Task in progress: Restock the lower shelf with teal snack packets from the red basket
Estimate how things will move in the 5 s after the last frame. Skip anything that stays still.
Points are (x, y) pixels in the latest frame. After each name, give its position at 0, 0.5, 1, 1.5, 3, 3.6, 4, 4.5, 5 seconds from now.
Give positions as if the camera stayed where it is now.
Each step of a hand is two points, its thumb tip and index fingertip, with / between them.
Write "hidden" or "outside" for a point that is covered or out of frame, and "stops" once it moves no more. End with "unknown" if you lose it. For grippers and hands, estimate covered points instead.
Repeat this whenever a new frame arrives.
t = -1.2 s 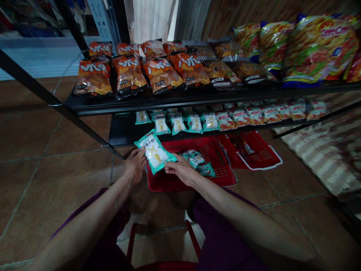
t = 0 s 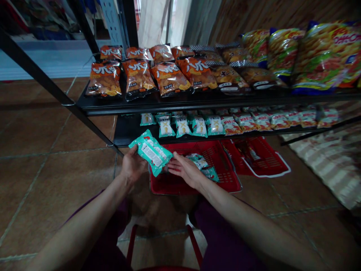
teal and white snack packet: (151, 152) (155, 154) (155, 158) (153, 156) (167, 156) (169, 159) (168, 157) (167, 151) (174, 152)
left hand: (138, 145)/(141, 144) (139, 145)/(144, 146) (142, 145)/(146, 146) (146, 151)/(147, 149) (162, 165)/(159, 160) (163, 168)/(159, 164) (162, 166)/(157, 161) (160, 163)/(160, 158) (170, 175)/(173, 165)
right hand: (173, 154)/(171, 157) (164, 166)/(167, 165) (161, 172)/(163, 168) (167, 162)/(170, 166) (182, 144)/(181, 147) (185, 145)/(186, 148) (184, 145)/(186, 147) (180, 148)/(182, 148) (174, 158)/(172, 153)

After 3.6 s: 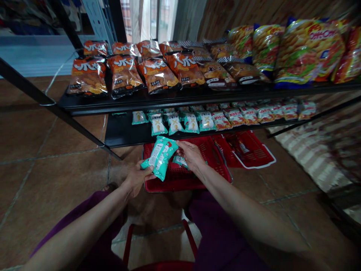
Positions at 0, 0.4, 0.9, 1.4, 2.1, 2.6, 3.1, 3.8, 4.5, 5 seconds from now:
teal and white snack packet: (161, 157) (159, 155) (158, 148) (164, 149) (149, 158) (151, 155) (144, 156) (138, 149) (138, 125) (140, 124)
left hand: (155, 166)/(151, 162) (154, 164)/(149, 160) (151, 161)/(151, 156) (161, 172)/(164, 163) (142, 149)/(145, 148) (146, 152)/(149, 151) (140, 153)/(142, 152) unknown
right hand: (175, 141)/(177, 144) (175, 142)/(177, 143) (170, 145)/(173, 145) (164, 156)/(162, 150) (155, 162)/(153, 156) (157, 158)/(156, 154) (151, 161)/(150, 157) (146, 156)/(146, 151) unknown

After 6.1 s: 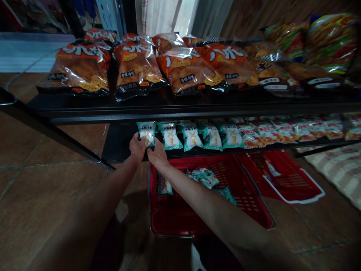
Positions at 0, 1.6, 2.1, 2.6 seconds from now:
left hand: (145, 138)/(143, 134) (137, 129)/(138, 125) (141, 130)/(139, 126) (140, 130)/(139, 126)
right hand: (150, 149)/(154, 138) (161, 137)/(157, 128) (155, 136)/(153, 125) (154, 140)/(150, 129)

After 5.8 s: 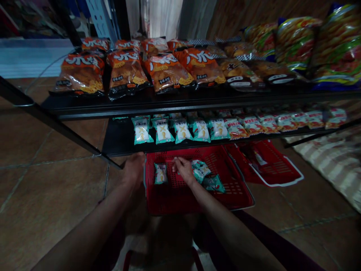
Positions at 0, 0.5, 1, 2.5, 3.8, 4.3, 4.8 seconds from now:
right hand: (174, 158)/(171, 164) (143, 126)/(144, 120) (142, 124)/(143, 119) (143, 127)/(145, 122) (143, 128)/(147, 120) stops

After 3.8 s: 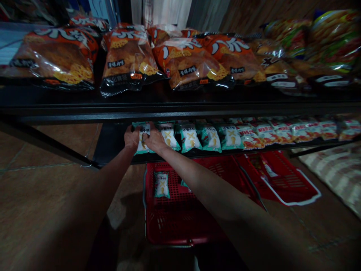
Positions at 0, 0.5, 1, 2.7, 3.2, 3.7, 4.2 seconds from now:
teal and white snack packet: (162, 184) (162, 184) (162, 184) hidden (173, 191) (172, 189) (163, 183)
left hand: (138, 127)/(138, 127) (138, 126)/(138, 127) (134, 126)/(135, 127) (157, 201)/(157, 198) (162, 203)/(161, 196) (166, 184)/(166, 180) (159, 178)/(157, 177)

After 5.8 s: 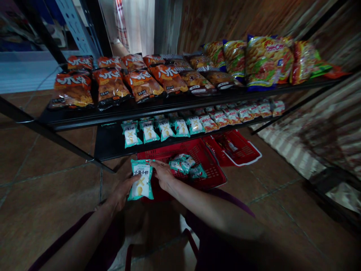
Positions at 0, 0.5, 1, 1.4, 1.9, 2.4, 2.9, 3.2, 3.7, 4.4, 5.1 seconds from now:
teal and white snack packet: (141, 180) (147, 177) (153, 171) (155, 169) (157, 169) (148, 162) (147, 161) (144, 161) (143, 161) (144, 162) (130, 164)
right hand: (149, 162)/(151, 162) (154, 159)/(156, 159) (159, 155)/(163, 155) (161, 151)/(164, 153) (162, 151)/(164, 152) (156, 157)/(157, 157) (154, 170)/(154, 161) (152, 171)/(152, 160) (151, 173)/(150, 160) (154, 171)/(147, 160) (150, 169)/(152, 160)

